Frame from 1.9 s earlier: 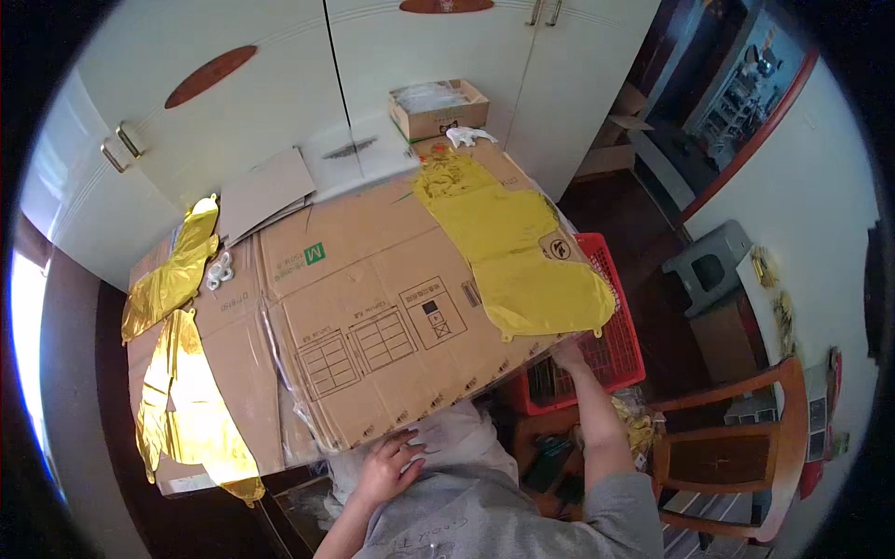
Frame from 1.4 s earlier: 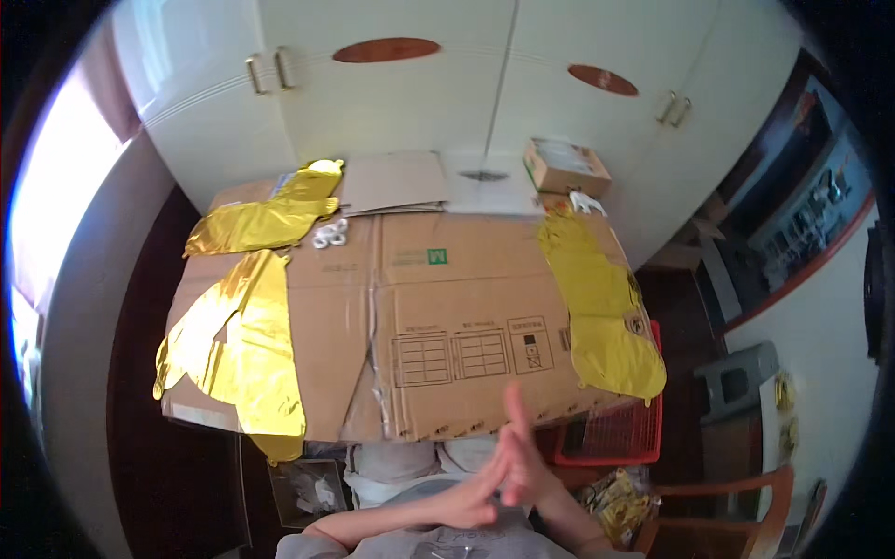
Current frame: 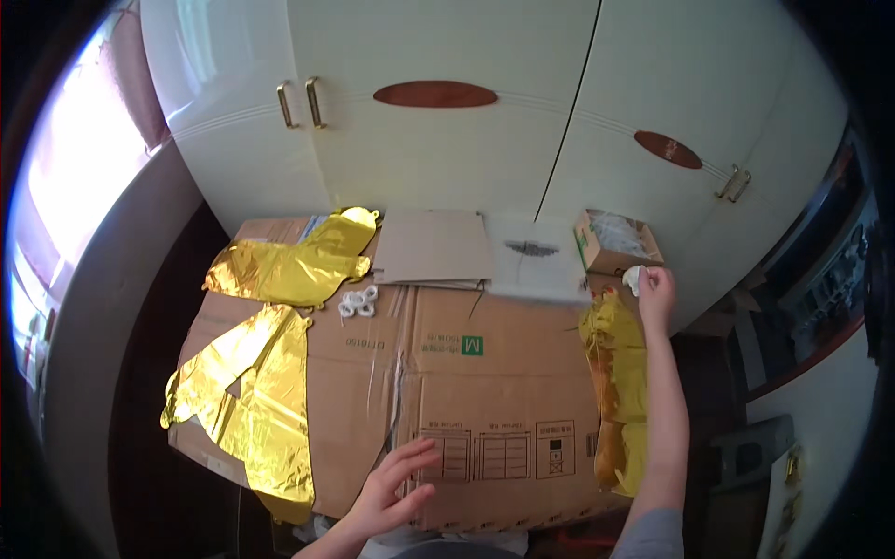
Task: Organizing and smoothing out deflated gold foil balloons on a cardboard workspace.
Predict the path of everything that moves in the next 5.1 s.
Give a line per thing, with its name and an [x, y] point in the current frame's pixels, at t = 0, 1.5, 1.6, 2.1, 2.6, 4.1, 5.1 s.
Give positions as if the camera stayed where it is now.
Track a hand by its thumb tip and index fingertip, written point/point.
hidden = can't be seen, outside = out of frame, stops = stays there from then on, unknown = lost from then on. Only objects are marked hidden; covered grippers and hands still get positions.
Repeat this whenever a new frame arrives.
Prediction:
crumpled white tissue: [633, 279] [424, 516] [394, 482] [485, 472] [417, 455] [445, 465] [675, 298]
left hand: [432, 491]/[435, 453] [426, 525]/[422, 508] [379, 482]/[373, 465] [487, 518]/[487, 473] [354, 417]/[411, 411] [390, 511]/[459, 461] [357, 483]/[386, 455]
right hand: [642, 268]/[644, 276] outside/[391, 526] [541, 503]/[435, 491] [520, 460]/[451, 413] [440, 525]/[443, 450] [437, 469]/[430, 435] [673, 304]/[671, 283]

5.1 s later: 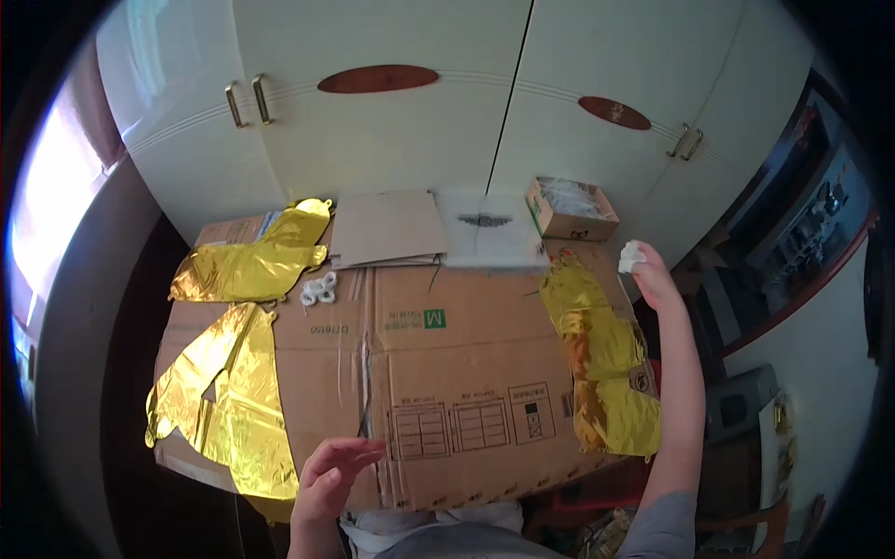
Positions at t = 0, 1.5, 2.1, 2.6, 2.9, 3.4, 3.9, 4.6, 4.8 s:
crumpled white tissue: [631, 257] [590, 247] stops
crumpled white tissue: hidden [330, 529] [308, 546] [400, 531] [377, 504] [393, 509] [301, 484] [418, 489] [426, 507]
left hand: [334, 473]/[359, 441] [337, 534]/[342, 535] [309, 552]/[297, 544] outside [439, 537]/[410, 502] [384, 502]/[396, 475] [299, 476]/[306, 462] [438, 505]/[395, 448] [436, 498]/[405, 481]
right hand: [630, 264]/[625, 243] [502, 487]/[495, 474] [422, 527]/[379, 514] [445, 491]/[381, 470] [463, 495]/[380, 474] [447, 541]/[377, 494] [477, 463]/[394, 446] [475, 501]/[403, 449] [483, 482]/[396, 453]

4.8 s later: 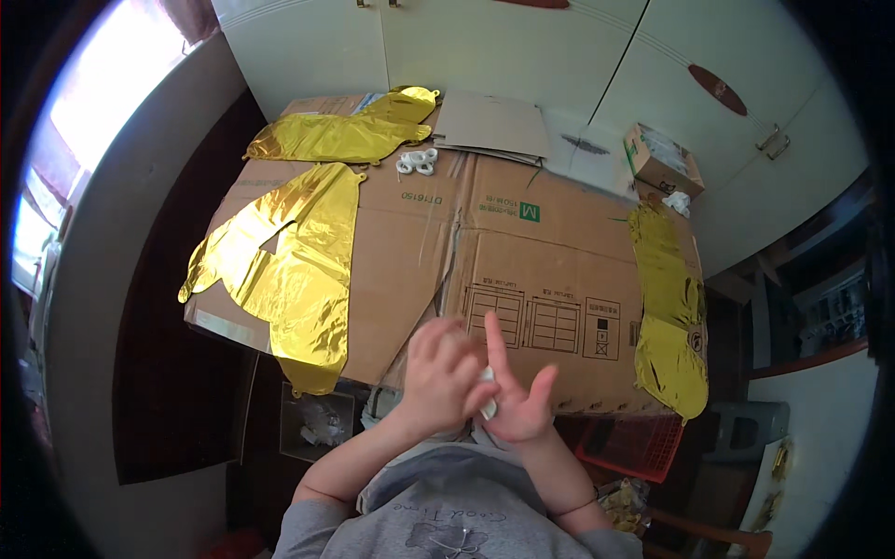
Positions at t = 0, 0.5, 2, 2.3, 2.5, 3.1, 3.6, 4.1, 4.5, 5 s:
crumpled white tissue: [487, 394] [464, 406] [498, 388] [434, 346] [471, 341] [423, 371] [470, 343] [499, 350] [527, 357] [486, 388]
left hand: [501, 385]/[472, 359] [474, 386]/[461, 378] [507, 404]/[484, 381] [402, 315]/[455, 347] [384, 320]/[490, 328] [373, 311]/[442, 275] [469, 352]/[494, 334] [487, 390]/[462, 321] [442, 365]/[442, 301] [392, 406]/[463, 330]
right hand: [565, 367]/[471, 327] [527, 412]/[464, 335] [596, 370]/[536, 297] [569, 431]/[545, 329] [470, 404]/[459, 363] [440, 429]/[412, 396] [431, 413]/[422, 371] [435, 423]/[466, 389] [527, 393]/[510, 348] [465, 402]/[458, 375]

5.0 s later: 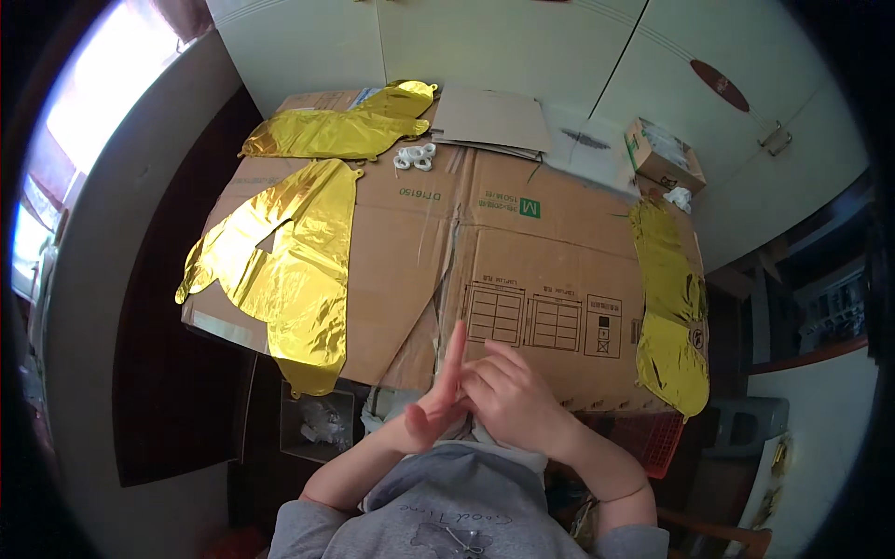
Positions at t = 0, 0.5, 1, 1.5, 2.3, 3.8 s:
crumpled white tissue: [488, 389] [455, 411] [507, 372] [446, 399] [455, 365] [464, 372]
left hand: [392, 410]/[464, 330] [443, 506]/[496, 393] [369, 416]/[416, 294] [377, 451]/[474, 353] [350, 412]/[436, 297] [470, 380]/[462, 352]
right hand: [466, 403]/[459, 375] [459, 444]/[458, 423] [500, 407]/[496, 374] [440, 422]/[448, 397] [436, 414]/[451, 370] [540, 418]/[476, 350]

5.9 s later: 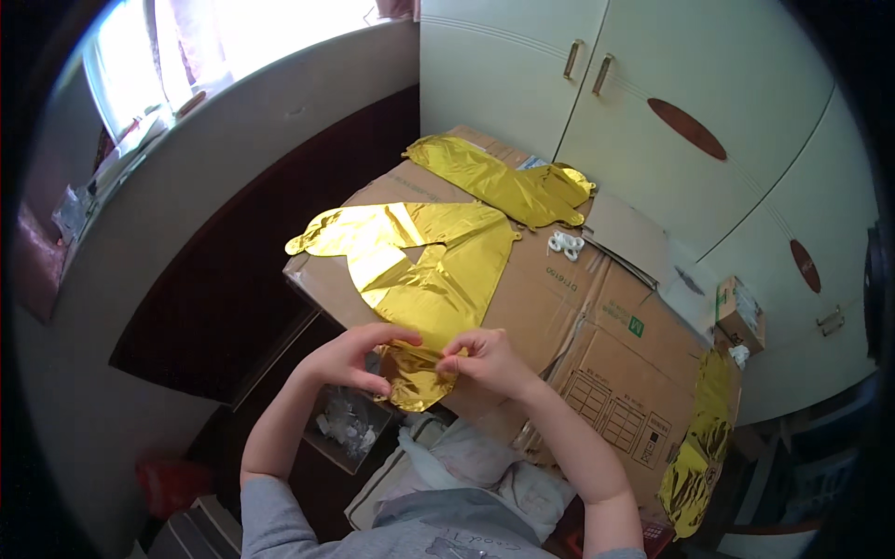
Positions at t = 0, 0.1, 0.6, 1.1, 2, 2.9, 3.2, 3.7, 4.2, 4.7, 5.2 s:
gold foil letter A balloon: [431, 273] [435, 265] [411, 224] [339, 164] [212, 155] [579, 359] [582, 368] [562, 370] stops
bunch of clear plastic straws: hidden hidden hidden hidden hidden hidden hidden hidden [737, 300] [740, 300] [765, 302]
left hand: [394, 394]/[414, 340] [408, 356]/[420, 313] [370, 233]/[373, 230] [268, 177]/[269, 171] [263, 164]/[265, 146] [617, 447]/[626, 429] [597, 410]/[625, 374] [576, 397]/[592, 358] [571, 384]/[586, 347] [564, 378]/[580, 352] [566, 364]/[584, 343]
right hand: [438, 365]/[448, 359] [439, 343]/[454, 334] [467, 281]/[472, 257] unknown

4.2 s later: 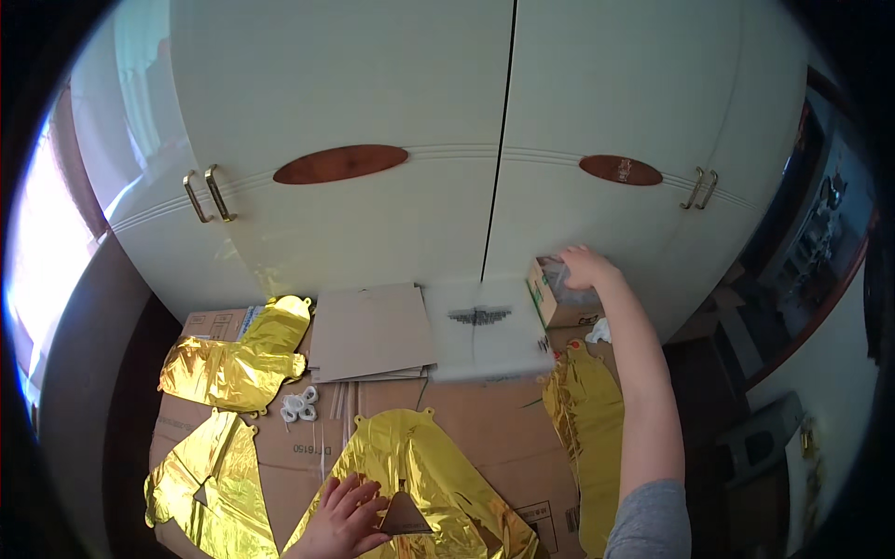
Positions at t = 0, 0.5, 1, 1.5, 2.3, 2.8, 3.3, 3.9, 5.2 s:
bunch of clear plastic straws: [562, 271] [564, 271] [597, 249] [461, 370] [381, 456] [360, 476] [370, 457] [338, 407] [338, 407]
left hand: [392, 541]/[382, 498] [383, 536]/[381, 505] [370, 529]/[370, 504] [362, 445]/[364, 417] [343, 458]/[367, 437] [335, 465]/[350, 442] [359, 476]/[364, 460] [316, 401]/[305, 388] [334, 428]/[316, 408]
right hand: [573, 278]/[561, 260] [579, 264]/[579, 252] [602, 223]/[610, 209] [448, 344]/[446, 328] [340, 465]/[362, 415] [346, 453]/[342, 434] [380, 408]/[363, 419] [374, 387]/[369, 369] [369, 371]/[372, 360]

